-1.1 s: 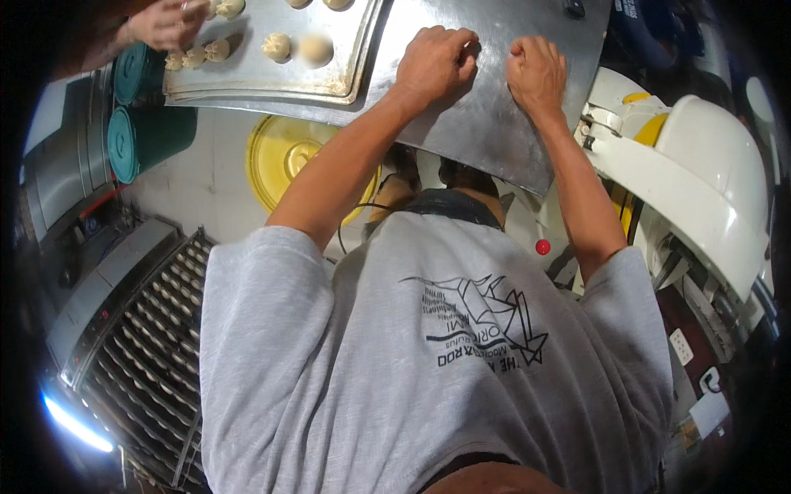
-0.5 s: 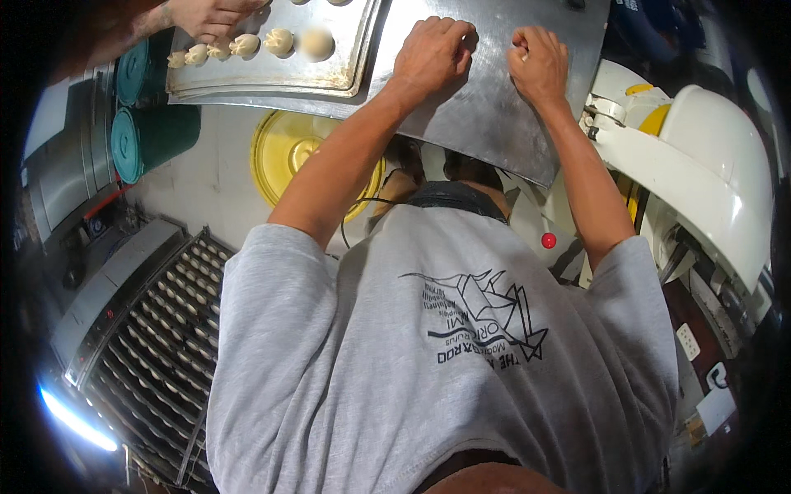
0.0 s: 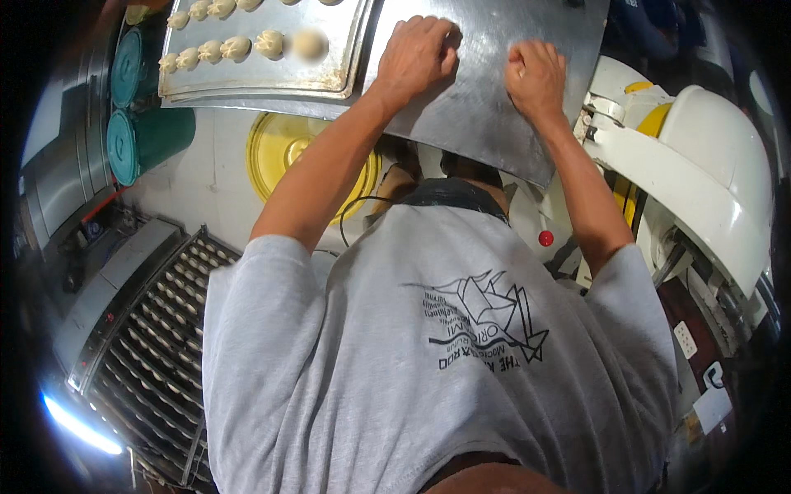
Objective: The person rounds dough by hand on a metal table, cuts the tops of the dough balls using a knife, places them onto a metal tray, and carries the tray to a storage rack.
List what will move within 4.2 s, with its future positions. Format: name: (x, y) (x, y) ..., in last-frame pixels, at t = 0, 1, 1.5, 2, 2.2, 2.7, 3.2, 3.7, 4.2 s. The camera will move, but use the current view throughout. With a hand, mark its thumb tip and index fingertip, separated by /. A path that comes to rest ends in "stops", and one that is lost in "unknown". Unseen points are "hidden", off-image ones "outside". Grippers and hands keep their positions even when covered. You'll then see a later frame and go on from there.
black-handled knife: outside outside outside outside outside outside outside outside (459, 115)
left hand: (448, 48)/(455, 33) (439, 73)/(446, 54) (466, 45)/(468, 35) (472, 32)/(475, 18) (462, 75)/(469, 59) (454, 77)/(466, 63) (462, 84)/(451, 34) (464, 78)/(454, 34) (454, 77)/(439, 51)
right hand: (514, 61)/(513, 57) (515, 104)/(515, 98) (485, 38)/(482, 35) (494, 32)/(496, 27) (501, 89)/(500, 82) (494, 82)/(498, 78) outside outside (499, 144)/(514, 135)

